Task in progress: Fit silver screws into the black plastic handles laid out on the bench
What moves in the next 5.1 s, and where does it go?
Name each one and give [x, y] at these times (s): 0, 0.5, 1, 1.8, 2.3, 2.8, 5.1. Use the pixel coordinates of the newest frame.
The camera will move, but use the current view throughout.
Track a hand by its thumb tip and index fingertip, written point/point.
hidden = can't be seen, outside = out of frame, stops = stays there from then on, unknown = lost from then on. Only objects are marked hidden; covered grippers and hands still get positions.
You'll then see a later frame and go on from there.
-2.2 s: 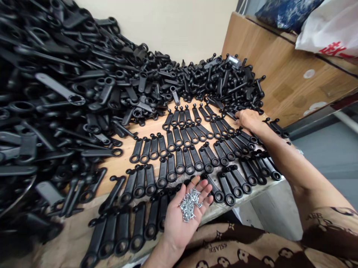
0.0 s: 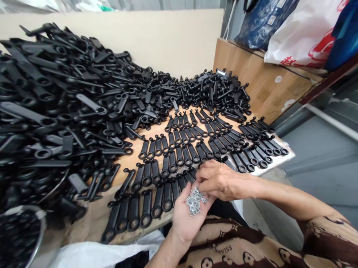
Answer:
handful of small silver screws: [195, 201] [192, 188] [187, 182] [190, 183] [191, 183] [190, 182] hidden
left hand: [194, 184]/[199, 180] [189, 174]/[198, 167] [184, 170]/[193, 163] [187, 172]/[196, 165] stops
right hand: [206, 192]/[207, 195] [221, 113]/[219, 112] [217, 112]/[215, 112] [235, 115]/[235, 115] [233, 120]/[232, 121] [223, 114]/[224, 113] [227, 117]/[224, 119]

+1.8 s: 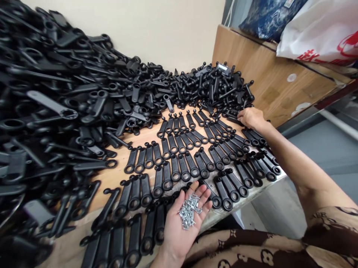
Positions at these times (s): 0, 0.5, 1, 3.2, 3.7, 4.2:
right hand: [240, 118]/[238, 118] [236, 124]/[235, 125] [226, 117]/[226, 115] [230, 121]/[227, 122] [244, 121]/[239, 121] [233, 133]/[228, 132]

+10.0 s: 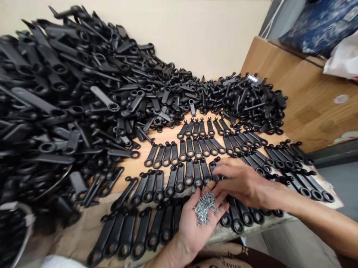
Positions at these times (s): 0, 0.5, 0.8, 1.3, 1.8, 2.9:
handful of small silver screws: [205, 208] [204, 212] [205, 211] [203, 207] [201, 207] [265, 254]
left hand: [200, 189]/[212, 183] [201, 193]/[207, 192] [203, 192]/[211, 191] [199, 188]/[212, 183] [198, 189]/[211, 183] [261, 218]/[280, 226]

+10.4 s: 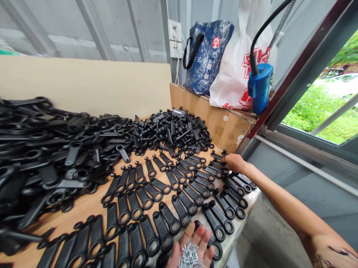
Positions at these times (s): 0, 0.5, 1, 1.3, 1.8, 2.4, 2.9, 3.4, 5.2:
handful of small silver screws: [189, 267] outside outside outside outside outside outside outside hidden
right hand: [228, 165]/[224, 164] [209, 261]/[204, 252] outside [217, 157]/[215, 159] [216, 150]/[214, 151] [214, 153]/[212, 153] [202, 208]/[195, 206] [199, 262]/[199, 265] [213, 164]/[212, 165]

